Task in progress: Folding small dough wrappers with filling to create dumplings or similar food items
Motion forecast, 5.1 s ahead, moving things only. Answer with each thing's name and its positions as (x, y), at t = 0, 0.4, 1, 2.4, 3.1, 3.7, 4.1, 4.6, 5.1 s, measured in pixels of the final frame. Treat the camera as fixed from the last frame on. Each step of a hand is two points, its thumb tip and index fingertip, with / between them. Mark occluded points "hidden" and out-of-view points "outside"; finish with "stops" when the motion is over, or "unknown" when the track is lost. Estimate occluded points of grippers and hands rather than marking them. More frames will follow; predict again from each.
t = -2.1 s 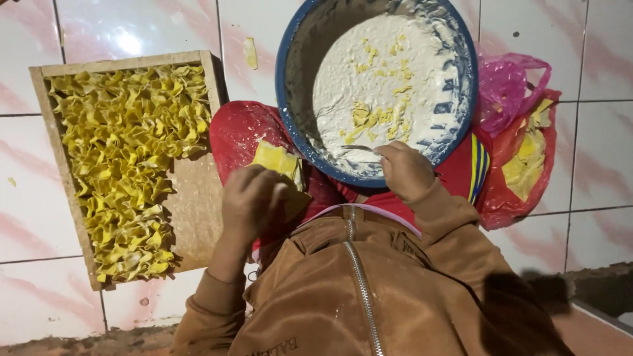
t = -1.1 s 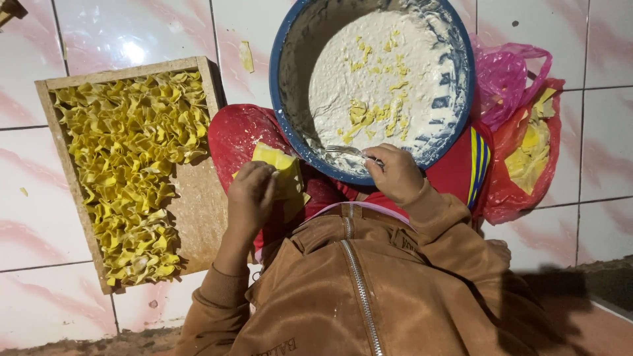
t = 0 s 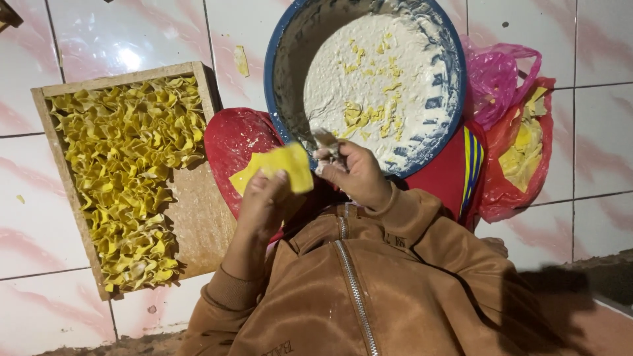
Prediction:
metal fork: (329, 146) (311, 156) (313, 156) (356, 148) (357, 159) (319, 160) (340, 151) (306, 175) (320, 171)
yellow dough wrapper: (287, 167) (278, 153) (275, 156) (261, 166) (270, 160) (296, 158) (282, 158) (311, 175) (309, 181)
left hand: (285, 172)/(281, 172) (283, 161)/(281, 165) (271, 165)/(272, 168) (247, 182)/(249, 181) (253, 170)/(261, 180) (275, 153)/(288, 150) (263, 160)/(272, 164) (299, 165)/(310, 185) (295, 162)/(315, 162)
right hand: (313, 168)/(317, 158) (295, 182)/(302, 171) (320, 178)/(316, 170) (374, 155)/(369, 159) (362, 161)/(355, 158) (336, 166)/(325, 158) (355, 158)/(345, 152) (327, 163)/(313, 163) (323, 170)/(320, 164)

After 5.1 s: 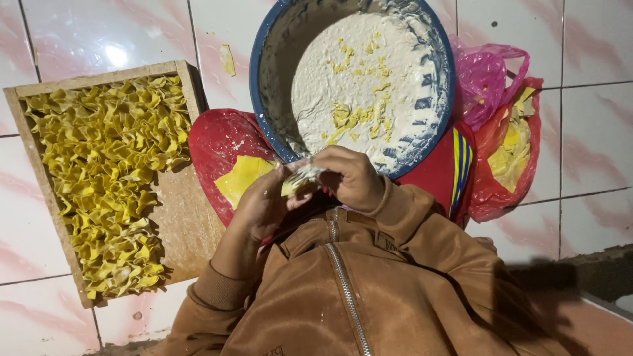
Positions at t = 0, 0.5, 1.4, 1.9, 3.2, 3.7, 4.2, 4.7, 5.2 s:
metal fork: (309, 175) (301, 195) (304, 161) (303, 168) (344, 148) (325, 151) (353, 149) (358, 160) (322, 162)
yellow dough wrapper: (298, 185) (298, 183) (304, 175) (266, 187) (182, 155) hidden hidden hidden hidden
yellow dough wrapper: (244, 179) (244, 179) (244, 179) (244, 179) (244, 179) (244, 176) (252, 177) (252, 195) (284, 162)
left hand: (283, 166)/(304, 165) (297, 183)/(299, 176) (300, 183)/(300, 172) (277, 187)/(269, 179) (217, 168)/(218, 177) (252, 194)/(253, 191) (245, 204)/(247, 206) (241, 194)/(236, 196) (265, 159)/(272, 160)
right hand: (312, 174)/(308, 168) (314, 180)/(303, 180) (301, 182)/(310, 171) (308, 177)/(303, 172) (363, 155)/(355, 151) (340, 157)/(335, 152) (373, 164)/(371, 163) (371, 167)/(365, 168) (340, 171)/(328, 164)

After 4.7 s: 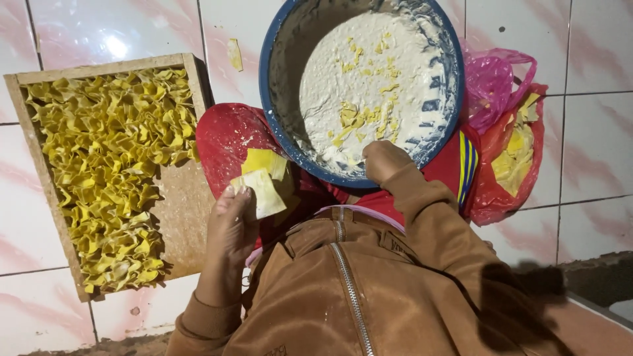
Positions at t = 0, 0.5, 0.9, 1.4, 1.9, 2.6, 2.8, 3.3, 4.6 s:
metal fork: (362, 160) (328, 162) (313, 162) (313, 173) (325, 169) (333, 173) (338, 154) (309, 156) (344, 148)
yellow dough wrapper: (259, 193) (292, 160) (277, 154) (302, 167) (302, 179) (307, 181) (312, 177) (309, 171) (186, 184)
left hand: (246, 192)/(240, 194) (271, 157)/(278, 158) (254, 160)/(267, 151) (286, 163)/(299, 180) (284, 162)/(303, 155) (298, 177)/(302, 168) (299, 176)/(301, 169) (307, 179)/(308, 166) (195, 187)/(188, 186)
right hand: (375, 168)/(368, 169) (345, 171)/(334, 164) (341, 171)/(330, 165) (313, 170)/(312, 164) (320, 169)/(317, 164) (321, 176)/(316, 163) (333, 167)/(328, 168) (316, 173)/(318, 173) (334, 160)/(331, 155)

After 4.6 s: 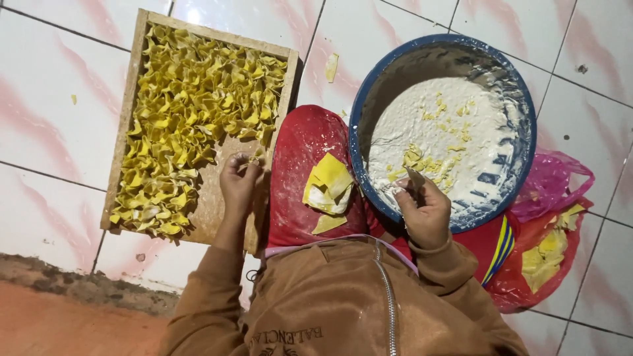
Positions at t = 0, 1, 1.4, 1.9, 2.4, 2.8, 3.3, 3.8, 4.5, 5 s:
metal fork: (414, 183) (413, 195) (401, 195) (400, 197) (387, 181) (387, 182) (375, 192) (402, 190) (412, 188) (404, 193)
yellow dough wrapper: (253, 158) (271, 144) stops
yellow dough wrapper: (331, 176) (339, 170) (335, 165) (326, 167) (368, 171) (347, 160) (373, 179) (372, 187) (378, 190) (377, 190)
left hand: (258, 164)/(253, 161) (336, 190)/(340, 182) (319, 159)/(322, 164) (306, 163)/(305, 162) (351, 163)/(354, 170) (329, 156)/(339, 155) (358, 170)/(357, 193) (358, 184)/(373, 178) (367, 192)/(370, 180) (368, 191)/(366, 179)
right hand: (400, 190)/(400, 184) (426, 202)/(421, 201) (412, 203)/(408, 204) (408, 203)/(404, 195) (399, 195)/(395, 186) (407, 197)/(403, 189) (378, 187)/(382, 183) (394, 186)/(391, 182) (401, 191)/(403, 180) (383, 207)/(392, 191)

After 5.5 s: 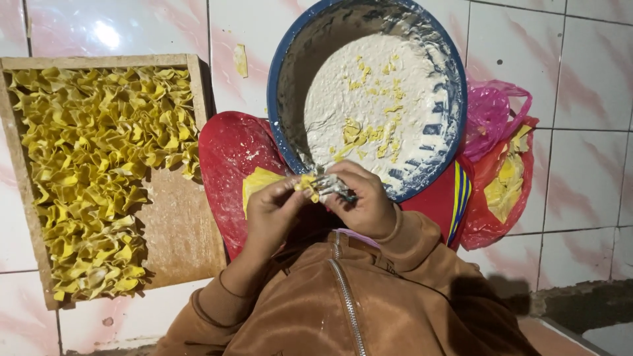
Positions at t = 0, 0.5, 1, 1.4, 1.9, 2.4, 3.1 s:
metal fork: (334, 186) (334, 184) (367, 161) (359, 157) (320, 169) (318, 182) (354, 168)
yellow dough wrapper: (309, 185) (313, 189) (268, 176) (178, 179) (214, 178) (289, 169) (182, 168)
left hand: (310, 191)/(305, 181) (316, 195)/(308, 181) (264, 183)/(259, 182) (174, 186)/(176, 187) (222, 186)/(209, 187) (285, 176)/(277, 173) (183, 178)/(171, 169)
right hand: (322, 191)/(323, 180) (324, 184)/(323, 179) (356, 163)/(357, 155) (350, 163)/(348, 150) (317, 183)/(313, 169) (322, 195)/(324, 192) (355, 169)/(348, 164)

